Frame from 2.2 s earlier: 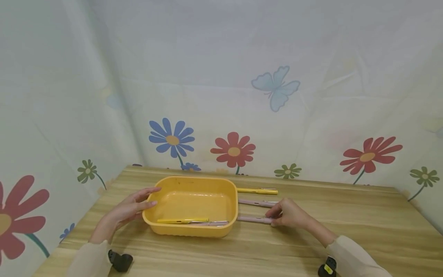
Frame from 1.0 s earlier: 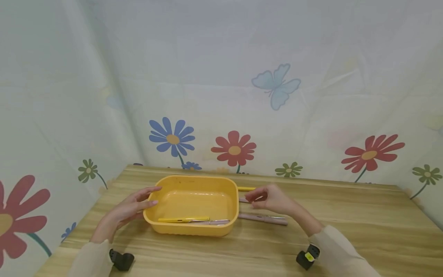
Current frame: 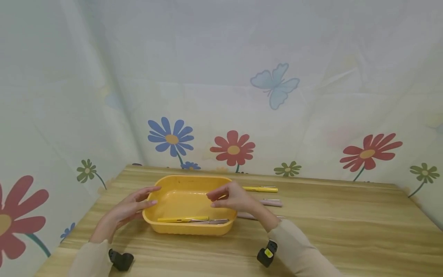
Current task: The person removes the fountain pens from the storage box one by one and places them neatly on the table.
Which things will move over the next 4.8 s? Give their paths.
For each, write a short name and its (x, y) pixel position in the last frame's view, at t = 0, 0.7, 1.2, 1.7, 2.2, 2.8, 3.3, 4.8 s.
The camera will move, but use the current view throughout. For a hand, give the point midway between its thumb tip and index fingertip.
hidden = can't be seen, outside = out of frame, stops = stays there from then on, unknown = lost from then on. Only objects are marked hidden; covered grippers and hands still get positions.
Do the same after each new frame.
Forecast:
yellow fountain pen: (183, 219) (183, 219) (183, 219) (185, 221) (185, 220) (187, 221) hidden (199, 205)
right hand: (206, 199) (190, 210) (188, 215) stops

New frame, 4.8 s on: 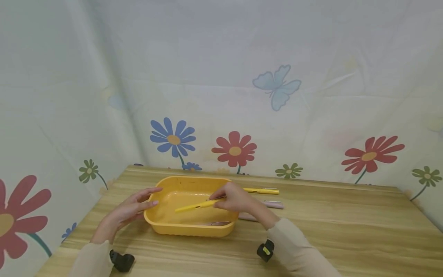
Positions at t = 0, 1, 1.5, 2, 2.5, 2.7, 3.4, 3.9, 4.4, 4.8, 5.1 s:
yellow fountain pen: (200, 205) (235, 201) (257, 203) (271, 215) (273, 226) (273, 228) (269, 234) (267, 236) (266, 238) stops
right hand: (208, 202) (242, 199) (262, 202) (277, 213) (278, 223) (277, 226) (272, 230) (270, 234) (270, 236) stops

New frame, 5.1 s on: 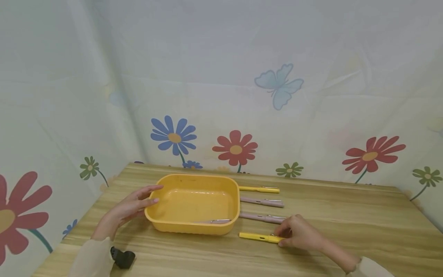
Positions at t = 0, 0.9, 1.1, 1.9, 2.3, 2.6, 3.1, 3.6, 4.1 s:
yellow fountain pen: (267, 239) (251, 236) stops
pale pink fountain pen: (213, 222) (213, 222) (213, 222) (213, 222) (213, 222) (213, 222) (213, 222) (202, 222) (203, 222)
right hand: (271, 237) (266, 227) (262, 221) (225, 205) (210, 204) (202, 207) (196, 215) stops

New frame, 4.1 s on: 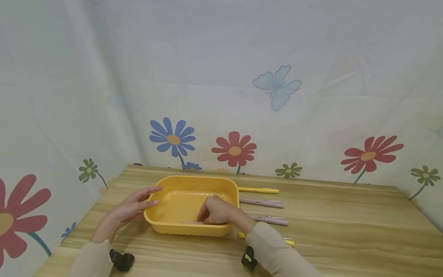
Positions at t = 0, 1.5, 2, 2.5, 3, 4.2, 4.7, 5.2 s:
pale pink fountain pen: (202, 223) (200, 216) (196, 212) (202, 210) (219, 215) (258, 239) (266, 251) (269, 256)
right hand: (197, 220) (207, 213) (201, 207) (208, 207) (223, 211) (260, 235) (266, 247) (268, 253)

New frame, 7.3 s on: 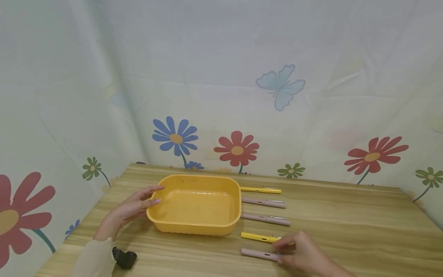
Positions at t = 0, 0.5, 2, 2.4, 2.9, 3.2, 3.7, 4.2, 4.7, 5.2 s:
right hand: (268, 251) (258, 230) (206, 204) (200, 211) (199, 216) (200, 218) (203, 218) (206, 218) (204, 213) (199, 214)

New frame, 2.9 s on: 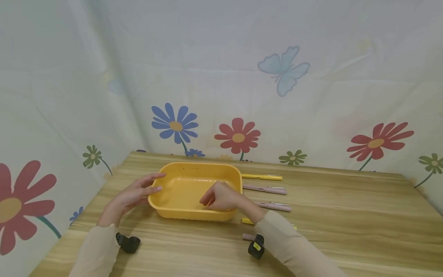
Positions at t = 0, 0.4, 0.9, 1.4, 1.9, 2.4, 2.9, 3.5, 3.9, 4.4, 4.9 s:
light blue fountain pen: hidden hidden hidden (199, 208) (199, 204) (198, 209) (200, 204) (203, 200) (203, 198) (206, 193) (215, 198)
right hand: (200, 204) (202, 206) (204, 206) (208, 206) (205, 201) (200, 202) (202, 201) (205, 200) (210, 198) (209, 191) (222, 196)

